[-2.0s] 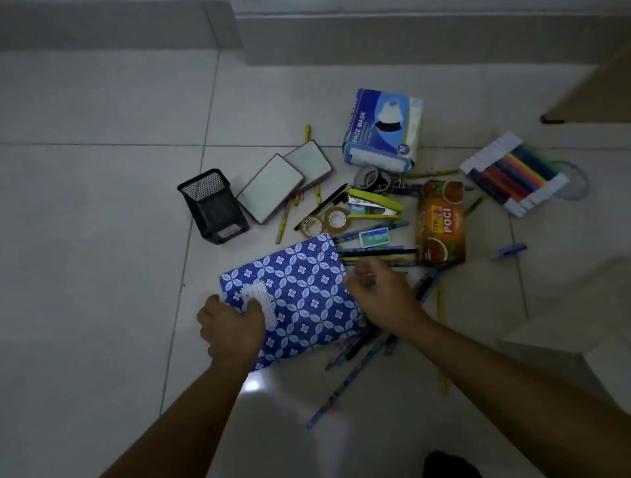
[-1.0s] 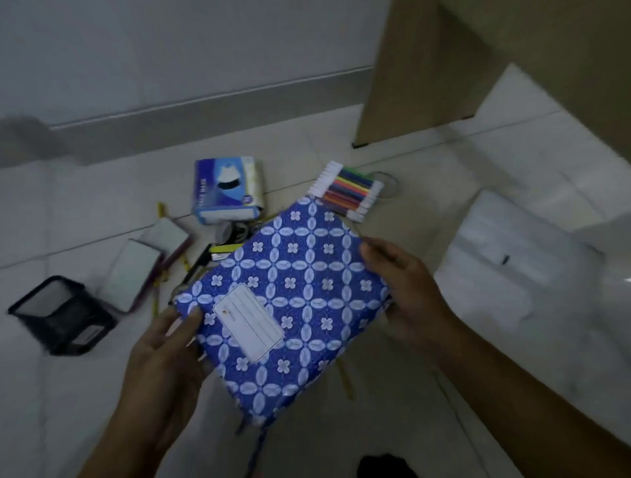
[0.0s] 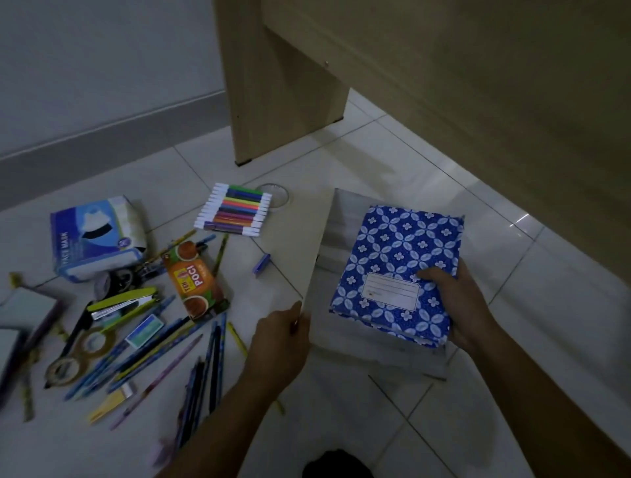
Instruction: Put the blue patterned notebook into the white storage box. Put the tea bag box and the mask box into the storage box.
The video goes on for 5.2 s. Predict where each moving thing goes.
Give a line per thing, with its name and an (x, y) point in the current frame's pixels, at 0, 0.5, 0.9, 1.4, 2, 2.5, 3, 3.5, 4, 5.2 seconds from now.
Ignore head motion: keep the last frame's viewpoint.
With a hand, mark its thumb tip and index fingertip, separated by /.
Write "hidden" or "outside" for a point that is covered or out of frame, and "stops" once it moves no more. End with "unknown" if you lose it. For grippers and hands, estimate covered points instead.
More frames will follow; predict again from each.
blue patterned notebook: (399, 274) (332, 321) (322, 325) (324, 324) (313, 360) stops
orange tea bag box: (194, 280) (194, 280) (194, 280) (194, 280) (185, 270) (175, 261) (340, 267) (321, 255) (302, 256) (302, 256)
blue face mask box: (98, 238) (98, 238) (98, 238) (98, 238) (98, 238) (98, 238) (98, 238) (98, 238) (98, 238) (187, 200)
left hand: (305, 306)/(307, 309) (283, 380)/(283, 356) (284, 388)/(285, 362) (287, 388)/(281, 366) (144, 338)/(156, 339) (123, 332)/(127, 326) (193, 308)/(198, 306) (188, 306)/(194, 305) (89, 325)/(97, 321) (168, 292)/(177, 287)
right hand: (416, 270)/(428, 252) (340, 302)/(349, 289) (339, 313)/(352, 298) (333, 320)/(354, 287) (165, 315)/(179, 267) (166, 293)/(168, 251) (333, 293)/(335, 250) (326, 282)/(316, 253) (112, 259)/(141, 246) (216, 218)/(229, 176)

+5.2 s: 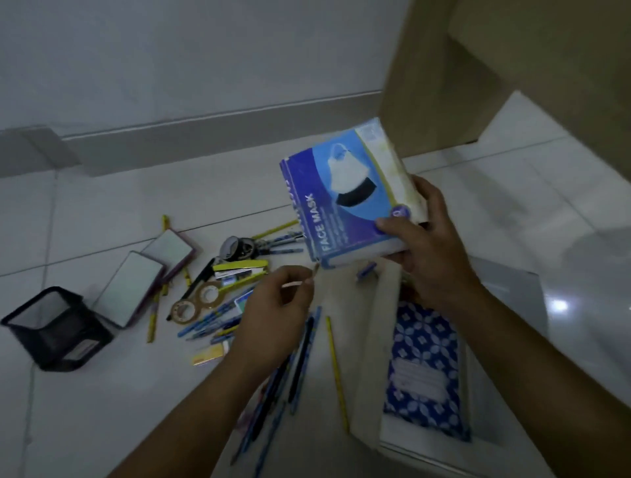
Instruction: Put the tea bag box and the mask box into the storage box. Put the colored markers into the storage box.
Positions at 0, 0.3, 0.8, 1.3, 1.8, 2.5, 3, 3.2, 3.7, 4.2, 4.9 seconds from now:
blue face mask box: (352, 193) (501, 282) (437, 340) (432, 340) (435, 334) stops
pack of colored markers: (352, 210) (352, 210) (352, 210) (352, 210) (352, 210) (347, 208) (374, 163) (462, 171) (494, 420) (460, 423) (428, 414)
left hand: (307, 275)/(313, 272) (394, 312)/(394, 298) (395, 339)/(408, 316) (394, 341)/(395, 310) (379, 297)/(381, 287) (300, 257)/(303, 255) (336, 258)/(335, 250) (372, 281)/(377, 271) (456, 403)/(453, 355) (399, 398)/(414, 364) (344, 361)/(343, 330)
right hand: (375, 218)/(398, 179) (533, 314)/(554, 275) (446, 368)/(466, 351) (437, 370)/(444, 359) (440, 241)/(447, 244) (355, 226)/(379, 197) (384, 181)/(395, 172) (472, 205)/(482, 190) (507, 433)/(500, 400) (476, 415)/(472, 392) (412, 359)/(407, 335)

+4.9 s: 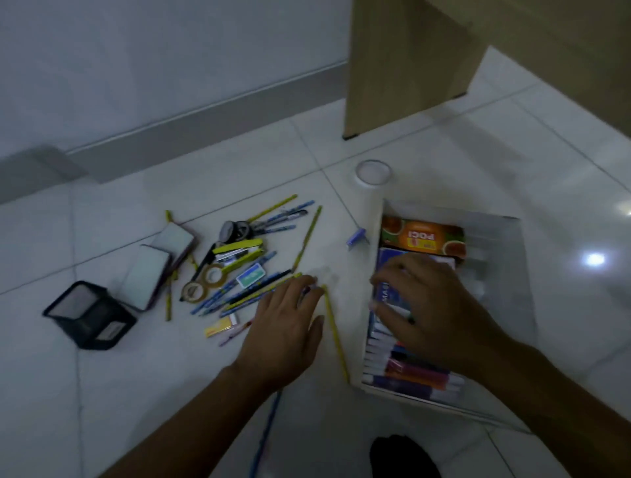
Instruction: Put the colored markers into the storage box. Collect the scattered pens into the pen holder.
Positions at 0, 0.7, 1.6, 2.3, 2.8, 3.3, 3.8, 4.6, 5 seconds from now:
black mesh pen holder: (90, 315) (77, 319) (123, 334) (153, 368) stops
bunch of pink, blue and black pens: (273, 349) (273, 349) (273, 349) (279, 350) (199, 293) (121, 289) (167, 344) (160, 348) (160, 348)
bunch of blue and yellow pencils: (258, 293) (258, 293) (258, 293) (258, 293) (258, 293) (258, 293) (258, 293) (259, 292) (152, 282)
left hand: (321, 316)/(320, 290) (79, 316)/(39, 339) (148, 346)/(125, 324) (177, 395)/(146, 351) (127, 404)/(89, 377) (128, 387)/(118, 368) (130, 378)/(116, 363) (129, 383)/(123, 366) (130, 383)/(125, 372)
right hand: (372, 303)/(371, 284) (147, 316)/(155, 300) (211, 294)/(208, 294) (275, 354)/(259, 350) (167, 302)/(187, 313) (82, 257)/(90, 302) (127, 318)/(142, 330) (256, 303)/(249, 295) (109, 254)/(117, 279)

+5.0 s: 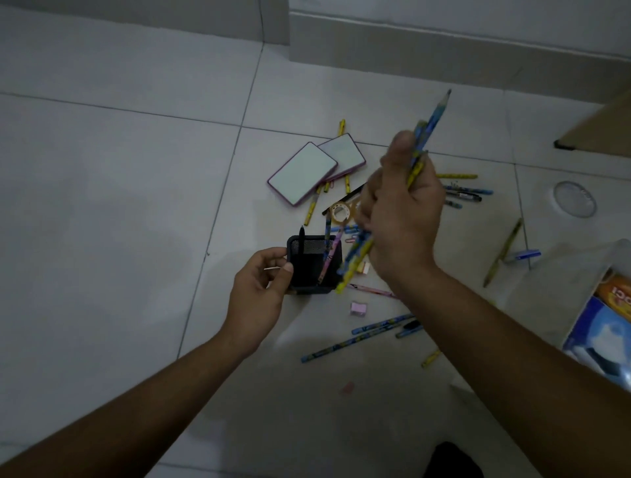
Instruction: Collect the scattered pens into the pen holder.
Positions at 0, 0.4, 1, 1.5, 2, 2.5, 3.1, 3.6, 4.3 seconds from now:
black mesh pen holder: (314, 264) (306, 267) (315, 265) (320, 266) (316, 267) (319, 265) (314, 264) (306, 273) (330, 274)
bunch of blue and yellow pencils: (396, 192) (326, 228) (303, 248) (303, 248) (303, 248) (303, 248) (303, 248) (303, 248) (318, 255)
bunch of pink and blue pencils with black pen: (396, 324) (396, 324) (416, 317) (417, 330) (410, 320) (449, 216) (390, 175) (345, 217) (351, 262)
left hand: (287, 264)/(289, 252) (285, 269)/(286, 256) (290, 265)/(288, 231) (296, 273)/(290, 235) (308, 287)/(287, 237) (317, 287)/(293, 233) (320, 285)/(296, 237) (328, 291)/(300, 242) (338, 300)/(313, 252)
right hand: (397, 143)/(383, 171) (301, 190)/(314, 219) (392, 317)/(385, 278) (393, 334)/(380, 316) (382, 323)/(375, 310) (420, 185)/(418, 190) (362, 145)/(363, 142) (318, 215)/(315, 213) (430, 290)/(438, 276)

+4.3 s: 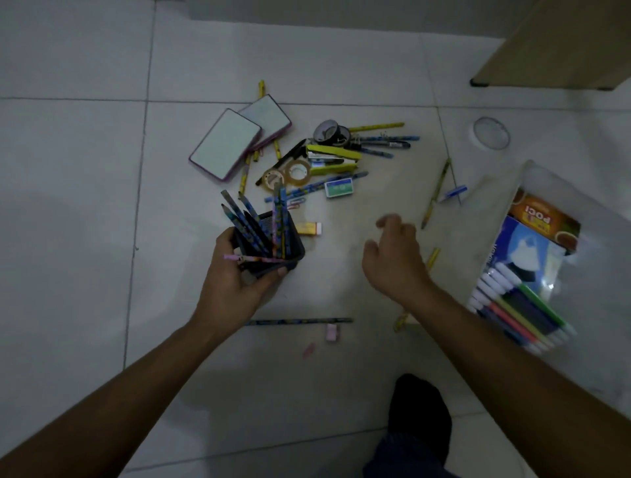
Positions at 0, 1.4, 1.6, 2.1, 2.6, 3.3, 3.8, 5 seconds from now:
black mesh pen holder: (269, 243) (257, 251) (251, 244) (223, 220) (240, 230) (285, 219) (283, 221) (272, 227)
bunch of blue and yellow pencils: (246, 225) (238, 229) (229, 224) (195, 193) (221, 204) (276, 182) (276, 183) (256, 199)
bunch of pink and blue pencils with black pen: (279, 225) (270, 231) (264, 225) (235, 192) (255, 206) (300, 196) (298, 200) (286, 206)
large bunch of yellow and blue pencils: (418, 288) (372, 281) (341, 298) (363, 245) (371, 238) (422, 157) (387, 141) (379, 129)
left hand: (281, 267)/(248, 224) (270, 275)/(239, 230) (263, 269)/(233, 227) (244, 242)/(208, 204) (259, 257)/(224, 212) (294, 248)/(276, 196) (290, 251)/(272, 201) (284, 252)/(257, 206)
right hand: (370, 241)/(377, 225) (356, 271)/(350, 257) (310, 296)/(303, 275) (338, 225)/(346, 223) (344, 246)/(351, 242) (410, 148)/(418, 160) (361, 158)/(372, 137) (354, 121)/(365, 119)

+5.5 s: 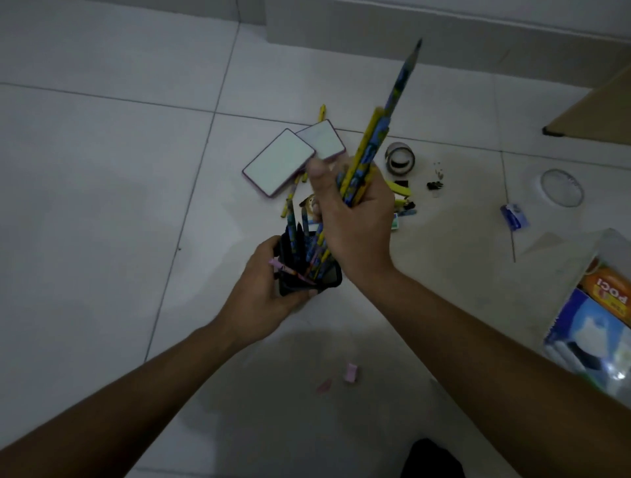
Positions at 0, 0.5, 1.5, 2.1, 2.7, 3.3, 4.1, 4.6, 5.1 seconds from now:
black mesh pen holder: (308, 264) (304, 265) (264, 252) (248, 252) (234, 261) (244, 255) stops
large bunch of yellow and blue pencils: (360, 168) (312, 236) (270, 226) (255, 226) (240, 236) (251, 229) stops
small bunch of blue and yellow pencils: hidden hidden (359, 222) (342, 162) (321, 156) (314, 166) (297, 155) (343, 168) (326, 174)
left hand: (317, 287)/(301, 238) (315, 287)/(296, 242) (276, 277)/(247, 231) (262, 278)/(234, 232) (246, 288)/(223, 241) (255, 279)/(229, 230) (253, 286)/(229, 235) (255, 286)/(228, 235) (259, 282)/(232, 234)
right hand: (320, 165)/(334, 194) (339, 173)/(310, 190) (364, 225)/(358, 212) (329, 164)/(334, 167) (295, 152)/(325, 150) (302, 166)/(316, 171) (283, 172)/(292, 172) (333, 174)/(344, 186) (311, 180)/(332, 177)

